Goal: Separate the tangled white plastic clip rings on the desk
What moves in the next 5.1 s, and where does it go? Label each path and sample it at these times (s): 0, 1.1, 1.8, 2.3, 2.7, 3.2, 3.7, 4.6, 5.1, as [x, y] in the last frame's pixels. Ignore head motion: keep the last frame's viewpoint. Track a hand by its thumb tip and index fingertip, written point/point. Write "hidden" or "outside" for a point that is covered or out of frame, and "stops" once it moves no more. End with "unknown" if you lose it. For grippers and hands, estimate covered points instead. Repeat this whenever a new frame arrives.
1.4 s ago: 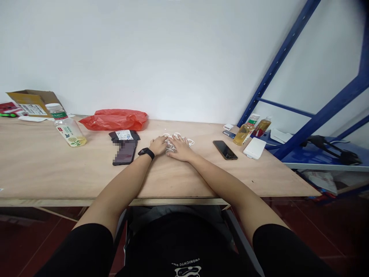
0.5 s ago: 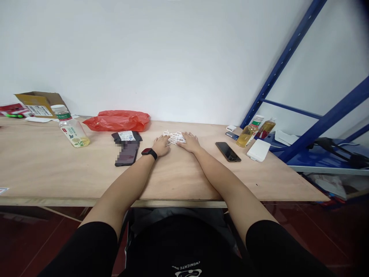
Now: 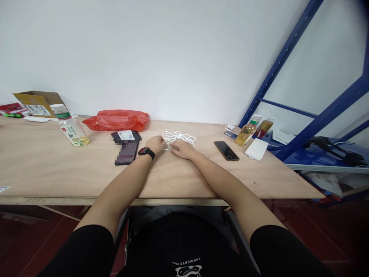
white plastic clip ring: [167, 146] [170, 147] [173, 158] [178, 165] stops
left hand: [165, 142]/[164, 141] [169, 143]/[172, 142] [175, 153]/[178, 155] [172, 147]/[173, 146] [173, 142]/[175, 140] [170, 140]/[173, 138] [167, 137]/[170, 135] [169, 139]/[172, 136] [169, 140]/[172, 137]
right hand: [172, 149]/[169, 145] [173, 148]/[169, 147] [193, 140]/[194, 142] [191, 145]/[191, 145] [177, 145]/[179, 142] [175, 143]/[175, 143] [173, 149]/[169, 148] [179, 147]/[175, 146] [180, 145]/[177, 147]

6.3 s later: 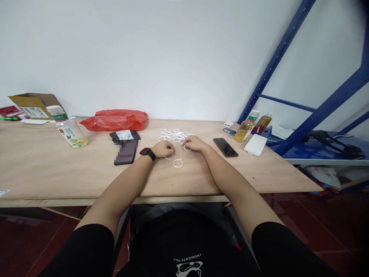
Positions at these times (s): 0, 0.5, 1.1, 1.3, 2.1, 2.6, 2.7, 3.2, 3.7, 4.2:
white plastic clip ring: [187, 147] [184, 156] stops
left hand: [172, 151]/[174, 153] [174, 150]/[175, 154] [167, 143]/[168, 139] [166, 143]/[167, 139] [165, 143]/[166, 140] [165, 143]/[166, 141] [166, 142]/[166, 141] [164, 136]/[163, 135] [166, 136]/[166, 134] [163, 136]/[166, 133]
right hand: [186, 145]/[183, 146] [183, 143]/[182, 143] [183, 142]/[180, 138] [183, 143]/[182, 141] [185, 142]/[183, 141] [183, 141]/[181, 140] stops

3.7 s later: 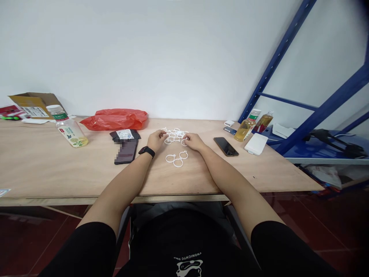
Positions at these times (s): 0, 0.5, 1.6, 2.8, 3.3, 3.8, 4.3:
white plastic clip ring: hidden hidden [168, 140] [168, 140] [168, 140] [170, 153] [170, 155]
white plastic clip ring: [184, 142] [184, 142] [180, 141] [184, 141] [186, 142] [184, 147] [186, 153]
left hand: [166, 135]/[166, 133] [163, 135]/[166, 133] [162, 137]/[166, 138] [163, 137]/[167, 138] [161, 136]/[165, 137] [170, 146]/[172, 149] [168, 143]/[171, 140]

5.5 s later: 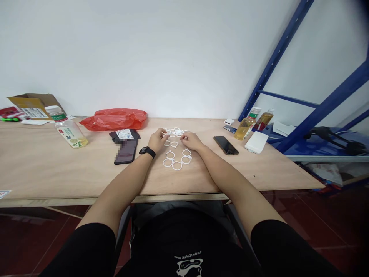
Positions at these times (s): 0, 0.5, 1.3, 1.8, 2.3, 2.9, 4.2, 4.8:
white plastic clip ring: [167, 144] [167, 144] [167, 144] [167, 144] [167, 144] [169, 148] [166, 152] [166, 152]
white plastic clip ring: hidden hidden hidden hidden [189, 138] [192, 143] [198, 153] [198, 153]
left hand: [168, 136]/[166, 135] [167, 136]/[167, 133] [163, 136]/[168, 135] [164, 138]/[169, 139] [165, 138]/[169, 137] [171, 141]/[167, 146] [163, 137]/[163, 137] [164, 138]/[166, 137]
right hand: [183, 140]/[180, 139] [178, 147]/[173, 145] [186, 138]/[183, 137] [187, 137]/[183, 138] [192, 134]/[188, 135] [190, 136]/[190, 138] [189, 140]/[189, 139] [193, 131]/[192, 132]

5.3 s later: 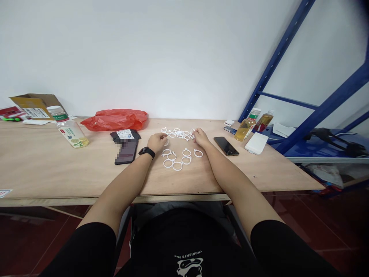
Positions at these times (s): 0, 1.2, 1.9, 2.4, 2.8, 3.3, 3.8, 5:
white plastic clip ring: [193, 133] [191, 135] [191, 139] [191, 139] [191, 139] [192, 139] [192, 146] [192, 148]
right hand: [193, 131]/[194, 134] [192, 134]/[191, 132] [191, 136]/[190, 135] [192, 136]/[190, 135] [193, 136]/[191, 136] [195, 134]/[194, 136] [189, 142]/[188, 143] [194, 136]/[189, 134]

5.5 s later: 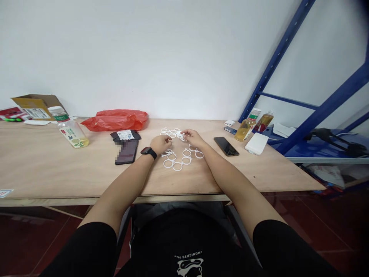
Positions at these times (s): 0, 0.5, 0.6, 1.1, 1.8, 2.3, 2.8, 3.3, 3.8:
white plastic clip ring: hidden hidden hidden hidden [184, 139] [194, 134] [195, 137] [194, 139] [192, 147]
right hand: [183, 136]/[181, 134] [176, 138]/[175, 136] [176, 138]/[176, 135] [177, 136]/[178, 134] [182, 134]/[181, 133] [198, 131]/[196, 130] [198, 133]/[197, 134] [196, 136]/[193, 137] [193, 138]/[189, 137]

